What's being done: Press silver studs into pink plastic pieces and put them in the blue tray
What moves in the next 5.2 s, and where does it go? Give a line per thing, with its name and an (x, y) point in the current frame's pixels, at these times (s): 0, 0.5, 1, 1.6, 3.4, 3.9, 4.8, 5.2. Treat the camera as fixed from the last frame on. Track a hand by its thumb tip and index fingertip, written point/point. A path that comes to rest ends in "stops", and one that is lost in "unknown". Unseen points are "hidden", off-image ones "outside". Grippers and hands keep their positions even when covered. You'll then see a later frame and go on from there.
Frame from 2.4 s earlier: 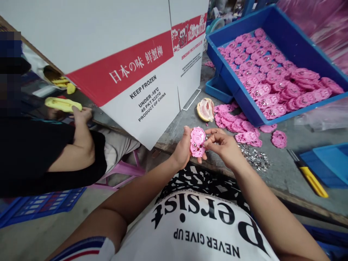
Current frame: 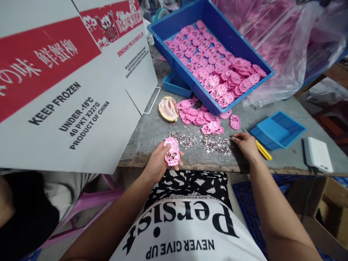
pink plastic piece: (172, 152) (175, 147) (174, 150) (161, 153) (160, 156) (160, 152) (169, 150) (172, 151)
left hand: (174, 143)/(174, 145) (166, 136)/(181, 142) (167, 137)/(179, 144) (163, 144)/(164, 146) (167, 150)/(165, 149) (152, 141)/(164, 145) (175, 145)/(171, 144) (183, 149)/(177, 146)
right hand: (231, 137)/(232, 138) (231, 138)/(231, 140) (218, 133)/(220, 133) (198, 137)/(197, 136) unknown

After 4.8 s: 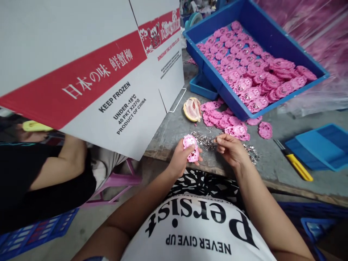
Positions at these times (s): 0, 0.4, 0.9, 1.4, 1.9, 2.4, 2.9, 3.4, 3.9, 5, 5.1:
pink plastic piece: (191, 148) (195, 149) (191, 149) (191, 146) (183, 150) (181, 152) (179, 152) (178, 153) (177, 153) (179, 151) (178, 151)
left hand: (198, 144)/(194, 142) (206, 149)/(199, 145) (204, 152)/(193, 144) (205, 151)/(193, 143) (191, 144)/(185, 144) (188, 147)/(182, 146) (186, 148)/(181, 147) (184, 150)/(180, 147) (183, 149)/(178, 147) (186, 147)/(180, 145) (186, 147)/(180, 146)
right hand: (216, 140)/(217, 140) (207, 149)/(210, 148) (202, 153)/(203, 152) (205, 148)/(208, 152) (243, 141)/(242, 143) (208, 149)/(203, 148) (210, 155)/(203, 156) (199, 150)/(197, 150) (197, 149)/(195, 151) (198, 138)/(200, 142) (204, 142)/(203, 142)

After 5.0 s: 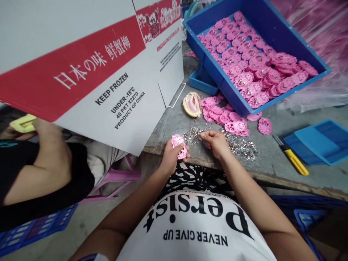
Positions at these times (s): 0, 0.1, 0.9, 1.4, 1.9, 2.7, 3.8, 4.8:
pink plastic piece: (179, 146) (178, 146) (178, 148) (183, 148) (187, 147) (194, 146) hidden (209, 135)
left hand: (186, 143)/(180, 141) (186, 143)/(180, 141) (186, 145)/(180, 143) (191, 145)/(185, 142) (195, 145)/(188, 141) (203, 144)/(195, 141) unknown
right hand: (198, 134)/(200, 137) (204, 138)/(203, 138) (235, 143)/(232, 143) (235, 144)/(232, 142) (240, 144)/(240, 142) (243, 149)/(241, 145) (226, 145)/(231, 136) (231, 158)/(231, 146)

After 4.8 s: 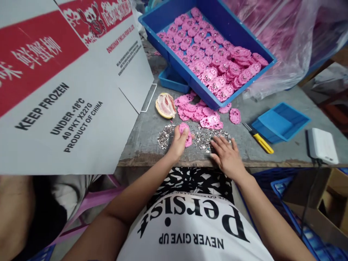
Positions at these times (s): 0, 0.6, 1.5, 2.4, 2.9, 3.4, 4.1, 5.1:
pink plastic piece: (185, 135) (188, 137) (175, 147) stops
left hand: (188, 126)/(186, 128) (192, 128)/(190, 131) (173, 140)/(177, 140) (177, 144)/(175, 138) stops
right hand: (210, 153)/(209, 141) (221, 147)/(219, 140) (208, 143)/(207, 140) (216, 140)/(214, 140) (227, 143)/(225, 140) (221, 143)/(217, 140) (204, 151)/(202, 138) (217, 135)/(215, 135)

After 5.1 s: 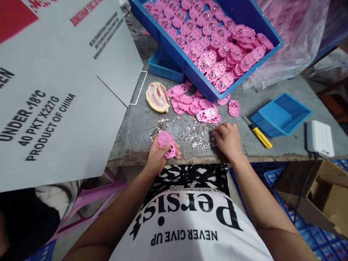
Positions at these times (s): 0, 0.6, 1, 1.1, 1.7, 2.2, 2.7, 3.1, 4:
right hand: (214, 131)/(212, 131) (213, 129)/(211, 132) (214, 129)/(212, 132) (213, 130)/(210, 132) (206, 128)/(202, 130) (205, 128)/(200, 127) (201, 121)/(198, 117) (206, 115)/(205, 111) (204, 122)/(202, 122)

